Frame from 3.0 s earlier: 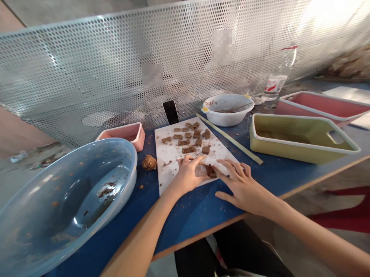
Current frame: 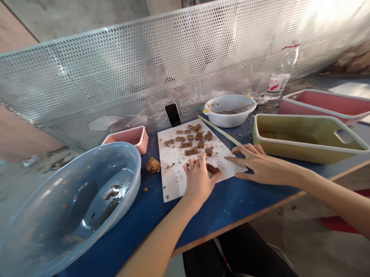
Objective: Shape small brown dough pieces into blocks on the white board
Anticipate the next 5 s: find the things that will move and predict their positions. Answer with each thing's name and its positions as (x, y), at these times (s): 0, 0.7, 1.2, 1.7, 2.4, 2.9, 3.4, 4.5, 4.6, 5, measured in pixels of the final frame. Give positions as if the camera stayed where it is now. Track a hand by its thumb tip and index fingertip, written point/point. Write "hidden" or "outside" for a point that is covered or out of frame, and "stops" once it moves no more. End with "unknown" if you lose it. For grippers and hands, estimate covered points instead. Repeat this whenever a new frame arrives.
small brown dough block: (212, 168) (210, 168) (209, 168) (210, 168) (209, 169) (211, 167) (211, 164) (214, 164) (215, 164) (220, 160)
left hand: (219, 173)/(207, 154) (212, 174)/(207, 154) (211, 174)/(206, 155) (212, 173)/(207, 155) (191, 168)/(195, 153) (192, 166)/(195, 154) (192, 166)/(196, 155) (195, 167)/(202, 164) stops
right hand: (235, 174)/(224, 160) (219, 184)/(210, 168) (218, 185)/(210, 169) (223, 187)/(212, 169) (216, 176)/(219, 164) (209, 168)/(212, 159) (210, 166)/(212, 161) (212, 164)/(215, 163) (213, 164)/(216, 163) (218, 161)/(221, 160)

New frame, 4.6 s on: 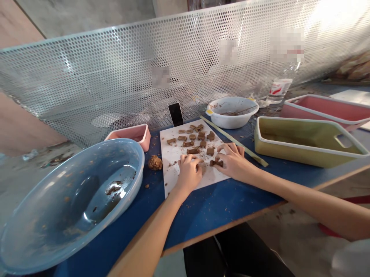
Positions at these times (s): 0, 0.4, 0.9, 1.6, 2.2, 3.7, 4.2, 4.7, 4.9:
small brown dough block: (216, 163) (221, 160) (226, 152) (227, 150) (229, 147) (228, 145) (228, 148) (227, 151) (227, 151)
right hand: (214, 163)/(217, 163) (219, 161)/(222, 160) (224, 153)/(227, 153) (226, 149)/(229, 148) (226, 148)/(231, 148) (226, 148)/(229, 146) (228, 147)/(229, 148) (228, 149)/(229, 151) (228, 150)/(228, 151)

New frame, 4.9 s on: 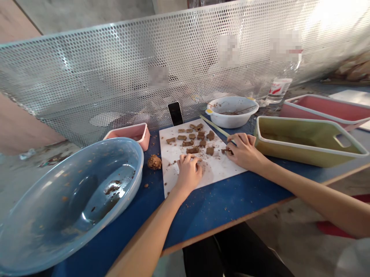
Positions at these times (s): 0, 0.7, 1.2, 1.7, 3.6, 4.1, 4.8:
small brown dough block: (227, 151) (212, 159) (209, 163) (209, 165) stops
left hand: (196, 165)/(202, 162) (195, 165)/(201, 161) (197, 165)/(201, 161) (209, 168)/(209, 163) (213, 167)/(208, 162) (211, 170)/(206, 163) (209, 171)/(207, 163)
right hand: (228, 149)/(228, 151) (215, 159)/(216, 159) (215, 163)/(213, 163) (213, 164)/(213, 163) (331, 140)/(320, 131) unknown

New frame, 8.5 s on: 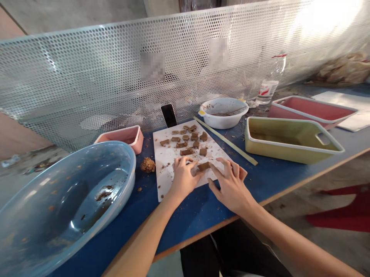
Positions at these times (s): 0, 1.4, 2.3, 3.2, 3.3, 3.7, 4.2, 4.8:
left hand: (202, 172)/(200, 163) (200, 170)/(197, 154) (201, 172)/(198, 154) (202, 172)/(198, 154) (202, 172)/(198, 154) (202, 172)/(198, 154) (191, 167)/(195, 156) (188, 165)/(192, 157)
right hand: (211, 177)/(210, 164) (202, 177)/(201, 166) (204, 170)/(202, 165) (205, 169)/(204, 165) stops

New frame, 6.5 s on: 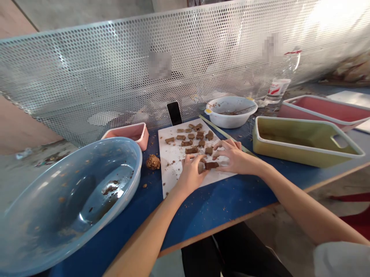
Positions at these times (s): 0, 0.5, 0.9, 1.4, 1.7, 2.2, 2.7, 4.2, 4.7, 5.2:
small brown dough block: (212, 165) (211, 165) (212, 165) (210, 160) (214, 159) (217, 159) stops
left hand: (207, 170)/(206, 157) (207, 169)/(208, 156) (207, 170)/(209, 156) (207, 165)/(208, 151) (209, 162)/(211, 149) (212, 164)/(213, 151) (200, 155)/(202, 149) (211, 172)/(211, 161) (211, 173)/(213, 166) (211, 172)/(213, 166)
right hand: (215, 168)/(214, 162) (216, 167)/(216, 164) (218, 168)/(218, 164) (217, 162)/(216, 158) (220, 159)/(219, 156) (221, 162)/(221, 158) (224, 160)/(222, 156) (227, 173)/(220, 159) stops

